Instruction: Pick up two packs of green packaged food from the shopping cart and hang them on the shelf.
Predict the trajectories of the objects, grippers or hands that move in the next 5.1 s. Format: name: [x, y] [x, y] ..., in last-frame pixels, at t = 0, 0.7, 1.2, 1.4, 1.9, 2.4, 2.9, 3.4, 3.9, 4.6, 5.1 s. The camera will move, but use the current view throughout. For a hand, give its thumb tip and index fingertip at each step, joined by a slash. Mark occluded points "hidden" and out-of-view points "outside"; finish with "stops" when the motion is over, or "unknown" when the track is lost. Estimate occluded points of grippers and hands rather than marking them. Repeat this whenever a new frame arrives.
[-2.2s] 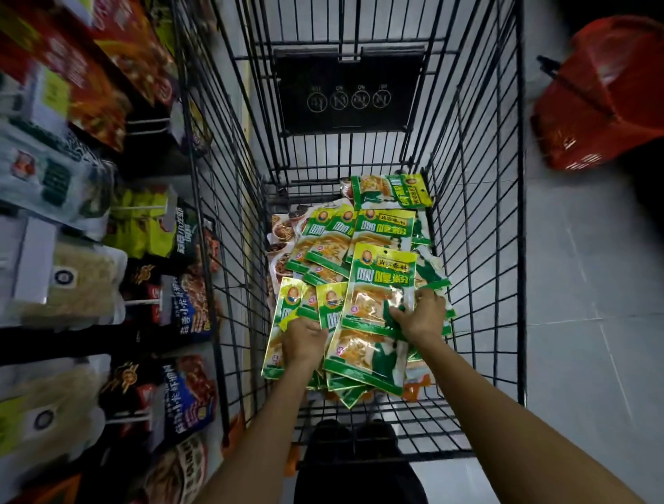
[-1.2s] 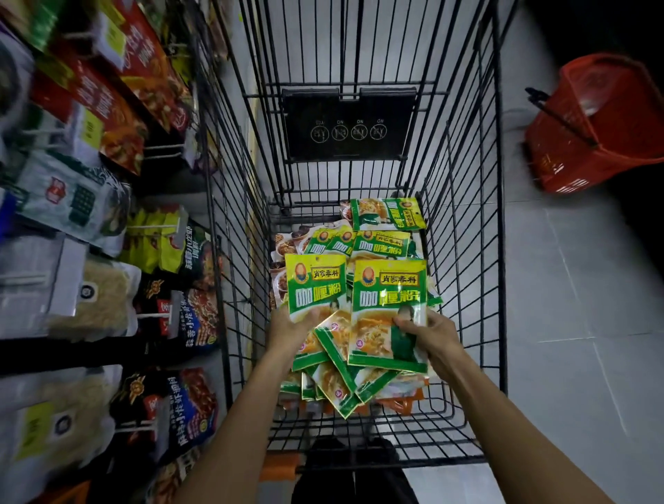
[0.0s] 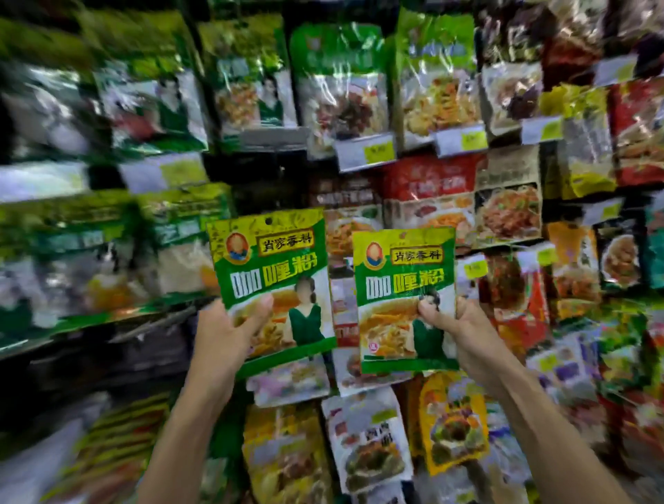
green curry powder packet: [406, 300] [295, 226] [297, 218] [298, 220] [295, 225] [294, 221] hidden hidden hidden hidden hidden
green curry powder packet: [273, 291] [146, 253] [191, 240] [193, 239] [186, 238] [222, 230] [287, 241] [290, 220] [294, 223] [293, 217] [289, 221]
left hand: [269, 293]/[266, 284] [147, 260]/[147, 251] [193, 246]/[188, 238] [195, 244]/[191, 234] [189, 243]/[183, 234] [224, 236]/[219, 226] [212, 204]/[211, 206] [185, 171]/[173, 150] [183, 171]/[171, 149] [183, 173]/[173, 147] [408, 341]/[411, 360]
right hand: [415, 305]/[434, 317] [303, 224]/[303, 229] [307, 217]/[312, 221] [304, 218]/[305, 221] [300, 222]/[304, 227] [296, 220]/[310, 216] [300, 232]/[298, 240] [301, 209]/[302, 227] [302, 210]/[308, 221] [299, 213]/[312, 222] [480, 372]/[468, 378]

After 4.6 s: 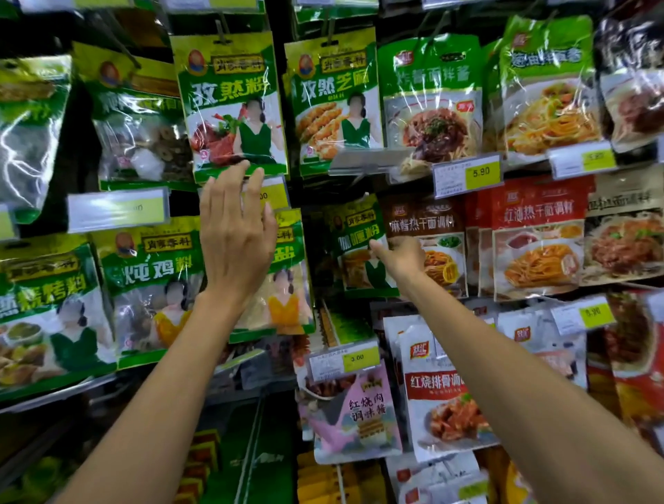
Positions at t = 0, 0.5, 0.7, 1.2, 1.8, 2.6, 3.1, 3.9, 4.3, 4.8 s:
green curry powder packet: hidden hidden hidden outside outside outside outside outside [447, 292] [384, 254]
green curry powder packet: hidden hidden hidden outside outside outside outside [606, 417] [314, 292] [246, 271]
left hand: [262, 200]/[253, 172] [529, 414]/[532, 439] outside outside outside outside outside [565, 417]/[565, 390] [317, 308]/[304, 281] [253, 280]/[218, 256]
right hand: [372, 241]/[383, 251] [640, 468]/[620, 474] outside outside unknown

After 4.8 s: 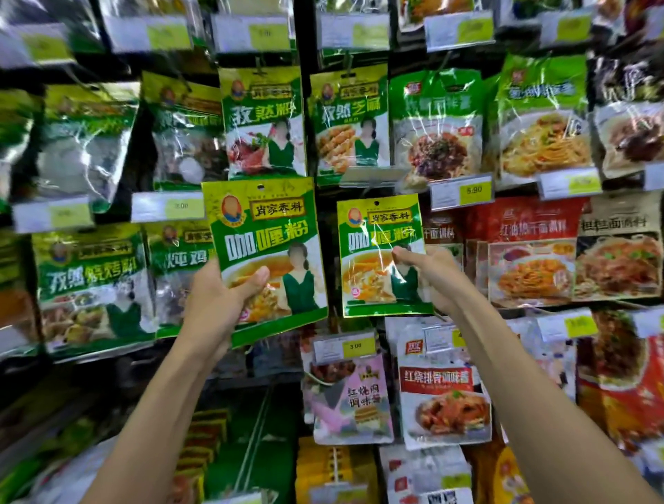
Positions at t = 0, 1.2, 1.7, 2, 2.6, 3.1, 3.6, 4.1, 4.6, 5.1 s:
green curry powder packet: [384, 256] [369, 254] [352, 255] [339, 256] hidden hidden hidden hidden hidden hidden
green curry powder packet: [266, 260] [289, 253] [357, 280] [385, 269] [377, 256] [369, 253] [363, 252] hidden hidden hidden
left hand: [271, 266]/[244, 248] [292, 263]/[278, 247] [360, 287]/[352, 273] [286, 206]/[280, 194] [291, 201]/[283, 180] [291, 203]/[283, 180] [385, 283]/[385, 275] outside outside outside
right hand: [391, 250]/[392, 266] [377, 249]/[392, 253] [370, 265]/[368, 286] [397, 259]/[403, 271] [385, 249]/[393, 262] [376, 243]/[383, 256] [460, 291]/[452, 293] outside outside unknown

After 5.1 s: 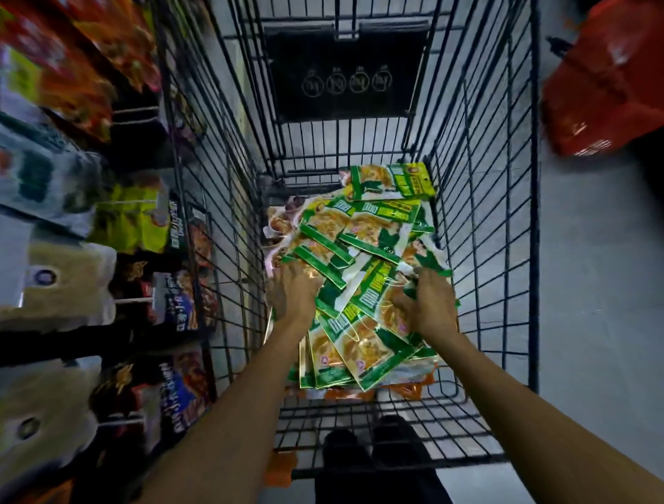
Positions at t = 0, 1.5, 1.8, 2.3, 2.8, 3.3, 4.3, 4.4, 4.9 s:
green curry powder packet: [392, 301] [323, 79] hidden hidden hidden hidden hidden hidden hidden
green curry powder packet: [309, 283] outside hidden hidden hidden hidden hidden hidden hidden
left hand: [320, 275]/[294, 262] outside unknown
right hand: [396, 294]/[416, 270] [347, 87]/[399, 93] unknown

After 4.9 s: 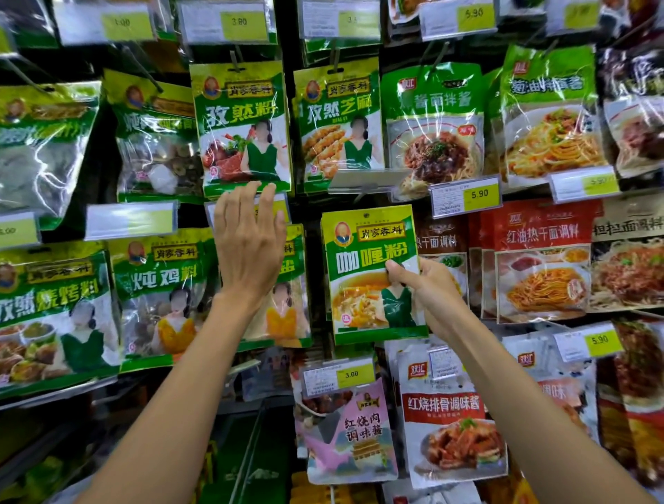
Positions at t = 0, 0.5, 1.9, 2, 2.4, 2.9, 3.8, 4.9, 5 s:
left hand: [274, 208]/[264, 188] [271, 211]/[262, 188] outside outside outside outside outside outside outside
right hand: [386, 261]/[386, 274] [380, 258]/[383, 268] outside unknown

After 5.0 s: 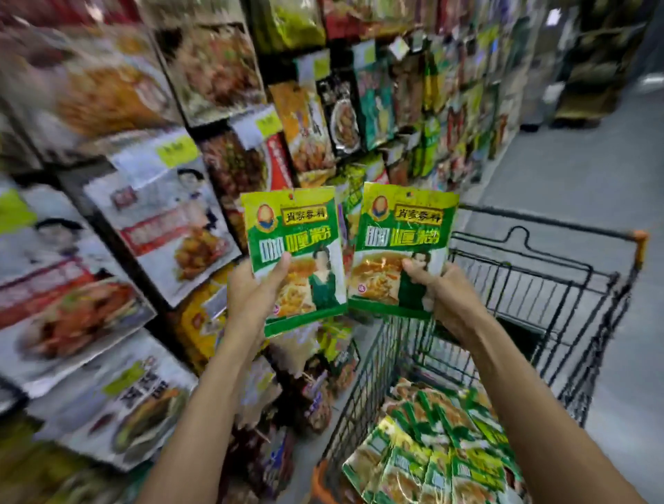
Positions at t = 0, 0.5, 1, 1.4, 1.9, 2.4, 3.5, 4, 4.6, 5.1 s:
green curry powder packet: [400, 250] [80, 141] outside outside outside hidden hidden hidden hidden hidden
green curry powder packet: [295, 260] outside hidden hidden hidden hidden outside outside hidden hidden
left hand: [289, 252]/[288, 249] outside unknown
right hand: [398, 259]/[402, 275] [71, 162]/[99, 177] outside outside outside unknown

